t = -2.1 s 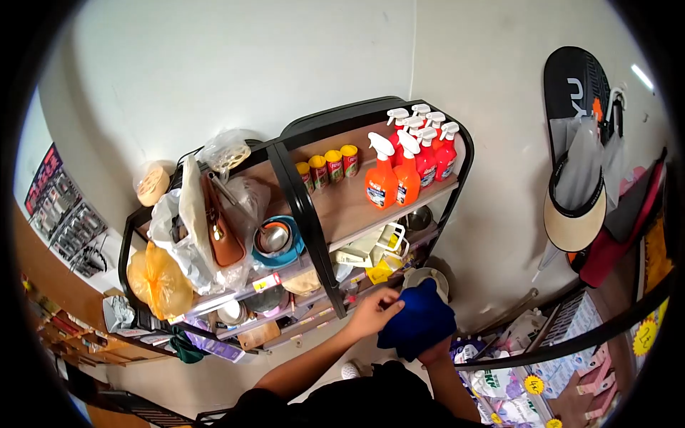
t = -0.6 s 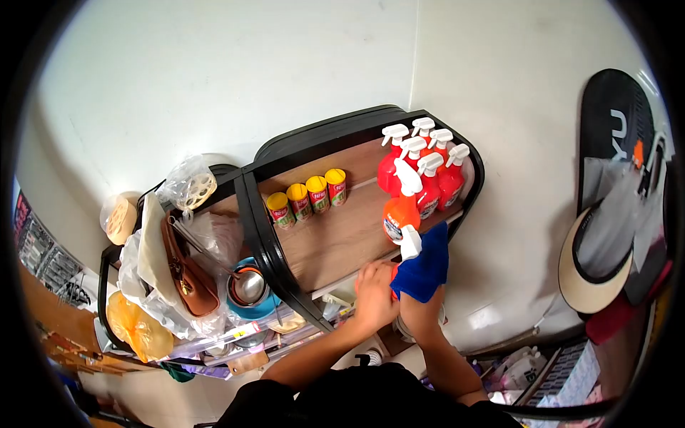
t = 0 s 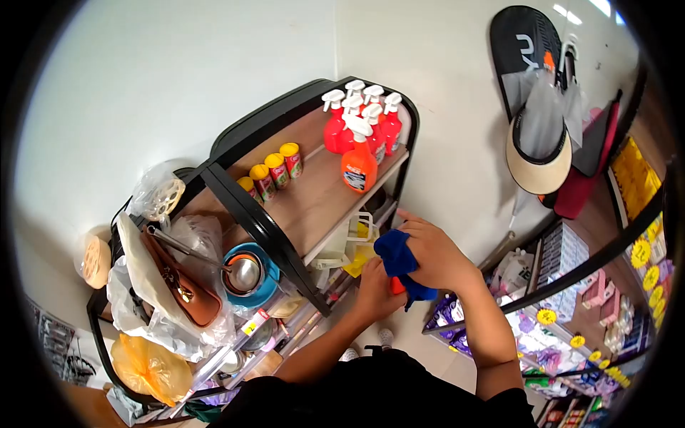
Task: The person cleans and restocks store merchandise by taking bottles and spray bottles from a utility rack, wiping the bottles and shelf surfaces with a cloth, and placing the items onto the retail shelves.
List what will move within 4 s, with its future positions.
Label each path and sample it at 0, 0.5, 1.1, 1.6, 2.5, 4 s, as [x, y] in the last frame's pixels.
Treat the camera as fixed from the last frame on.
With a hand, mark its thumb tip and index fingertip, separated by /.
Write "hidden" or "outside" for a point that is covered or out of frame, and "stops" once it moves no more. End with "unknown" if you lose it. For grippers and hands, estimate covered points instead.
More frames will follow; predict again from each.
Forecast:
blue cleaning cloth: [398, 257] [468, 340] [558, 383] [548, 408] outside hidden
orange spray bottle: [397, 285] [485, 303] [534, 395] [543, 418] outside hidden
left hand: [406, 289]/[405, 263] [460, 329]/[464, 301] [510, 398]/[528, 377] [514, 426]/[532, 408] outside unknown
right hand: [402, 265]/[393, 248] [460, 335]/[471, 323] [566, 371]/[566, 363] [549, 402]/[556, 386] outside unknown

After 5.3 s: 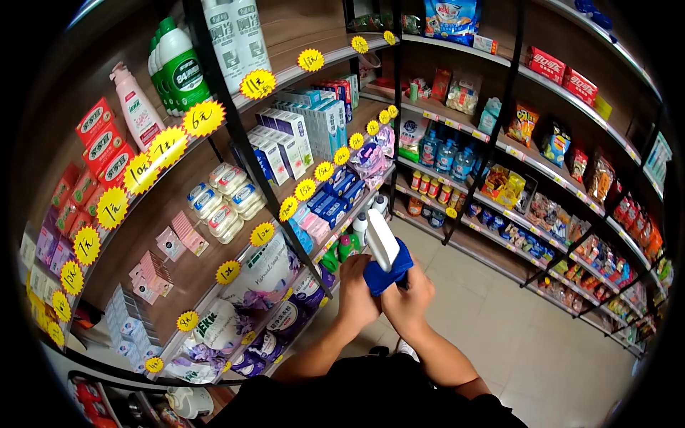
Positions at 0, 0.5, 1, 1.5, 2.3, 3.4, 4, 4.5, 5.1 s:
blue cleaning cloth: [390, 272] [475, 220] [470, 162] [437, 131] [436, 108] [435, 125] [447, 144] [451, 114] [443, 116]
orange spray bottle: [380, 248] [447, 236] [457, 209] [430, 165] [431, 130] [423, 110] [426, 107] [426, 97] [424, 111]
left hand: [385, 282]/[379, 264] [463, 254]/[458, 229] [464, 220]/[456, 186] [432, 178]/[432, 158] [441, 140]/[435, 126] [437, 116]/[422, 106] [426, 107]/[412, 99] [439, 99]/[410, 100] [451, 127]/[415, 108]
right hand: [381, 273]/[398, 244] [491, 178]/[468, 177] [467, 157]/[459, 159] [434, 129]/[427, 130] [437, 101]/[426, 97] [432, 128]/[421, 112] [427, 123]/[409, 131] [448, 121]/[433, 103] [432, 106]/[421, 104]

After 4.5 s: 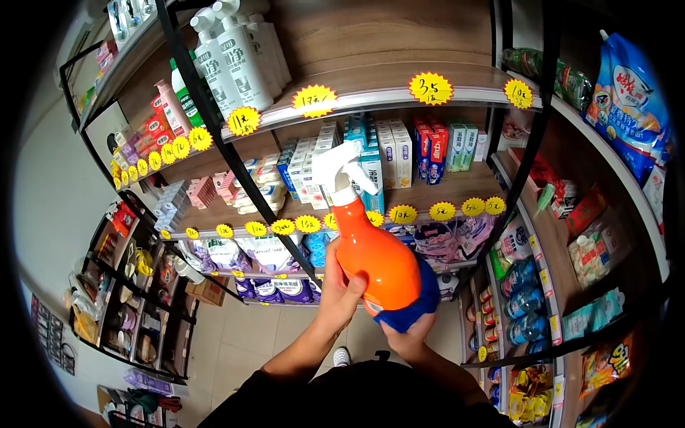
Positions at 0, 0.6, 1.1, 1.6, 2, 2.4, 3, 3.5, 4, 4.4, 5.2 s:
blue cleaning cloth: [415, 306] [393, 297] [383, 288] [367, 302] [371, 300] [376, 277] [389, 301] [393, 252] [350, 305] [351, 342] [387, 286]
orange spray bottle: [371, 249] [372, 264] [355, 264] [341, 296] [353, 291] [353, 266] [347, 258] [351, 259] [350, 256] [342, 256] [332, 258]
left hand: [360, 274]/[351, 235] [391, 319]/[361, 249] [367, 315]/[349, 240] [325, 290]/[357, 251] [331, 276]/[361, 247] [328, 298]/[358, 250] [291, 265]/[340, 242] [326, 297]/[344, 241] [316, 313]/[336, 248] [299, 286]/[345, 256] [279, 288]/[322, 251]
right hand: [383, 312]/[411, 264] [377, 269]/[386, 249] [370, 224]/[358, 222] [337, 275]/[337, 247] [357, 270]/[368, 237] [364, 273]/[370, 227] [377, 303]/[382, 269] [377, 247]/[377, 225] [339, 320]/[347, 306] [349, 350]/[347, 349] [372, 280]/[373, 251]

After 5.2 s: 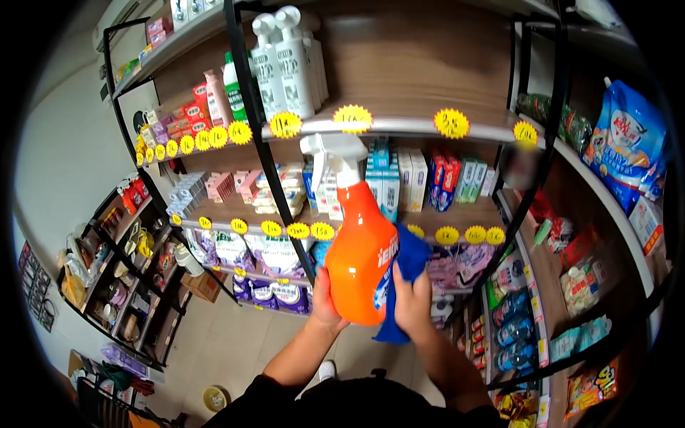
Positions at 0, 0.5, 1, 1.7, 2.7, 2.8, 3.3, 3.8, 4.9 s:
blue cleaning cloth: [405, 273] [406, 282] [396, 113] [391, 111] [387, 115] [387, 116] [383, 107] [383, 102] [385, 97]
orange spray bottle: [361, 246] [339, 162] [336, 53] [353, 59] [347, 70] stops
left hand: [313, 265]/[351, 241] [336, 196]/[327, 158] [334, 56]/[328, 47] [348, 56]/[351, 59] [345, 72]/[335, 77] [344, 73]/[336, 77] [343, 72]/[333, 77] [344, 72]/[334, 77] [340, 86]/[330, 79]
right hand: [393, 265]/[396, 243] [403, 252]/[407, 236] [353, 63]/[366, 78] [353, 64]/[363, 76] [345, 82]/[354, 85] [345, 82]/[354, 84] [344, 80]/[352, 84] [359, 80]/[354, 66] [351, 77]/[351, 71]

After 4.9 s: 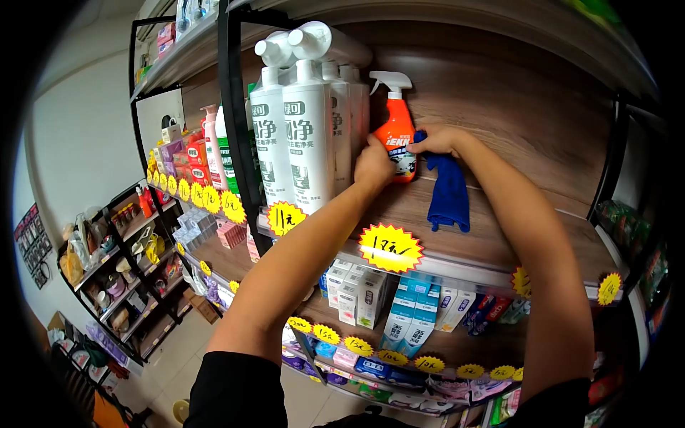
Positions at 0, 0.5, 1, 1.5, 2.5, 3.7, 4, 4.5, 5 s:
blue cleaning cloth: [447, 193] [447, 194] [446, 190] [447, 194] [151, 365] [125, 278] [119, 258] [131, 242] [142, 209]
orange spray bottle: [396, 137] [394, 133] [395, 132] [397, 134] [116, 227] hidden hidden hidden hidden
left hand: [386, 164]/[373, 147] [396, 165]/[374, 146] [396, 166]/[377, 148] [402, 167]/[378, 149] [174, 371]/[168, 332] [120, 282]/[125, 282] [115, 260]/[115, 257] [127, 238]/[128, 234] [137, 212]/[138, 213]
right hand: [405, 152]/[407, 140] [400, 148]/[410, 134] [399, 147]/[410, 146] [401, 148]/[416, 143] [144, 336]/[148, 317] [122, 269]/[121, 271] [127, 248]/[121, 253] [133, 244]/[134, 241] [140, 208]/[142, 206]

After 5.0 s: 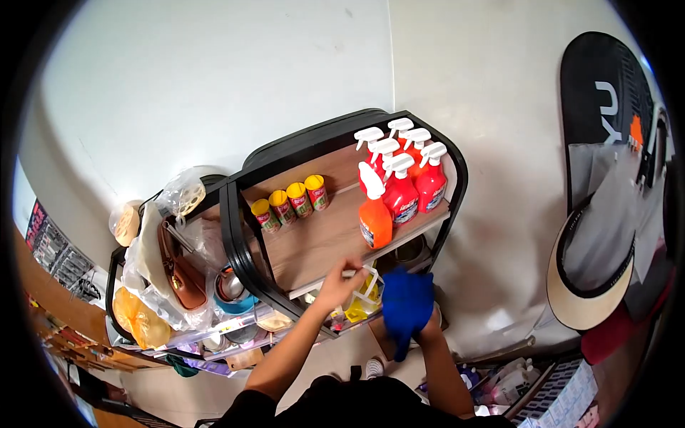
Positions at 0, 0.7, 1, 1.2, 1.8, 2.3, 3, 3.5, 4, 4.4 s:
blue cleaning cloth: [407, 305] [419, 277] [413, 241] [398, 248] [353, 296] [270, 374] outside hidden hidden hidden
orange spray bottle: [375, 216] [379, 215] [382, 231] [383, 242] [361, 317] [348, 345] outside outside hidden hidden
left hand: [365, 274]/[361, 262] [387, 208]/[374, 198] [389, 242]/[376, 226] [385, 260]/[379, 245] [374, 324]/[372, 296] [312, 363]/[328, 347] outside unknown
right hand: [403, 306]/[403, 284] [434, 264]/[417, 251] [400, 254]/[403, 236] [385, 254]/[388, 241] [352, 284]/[354, 270] [277, 393]/[272, 386] outside unknown

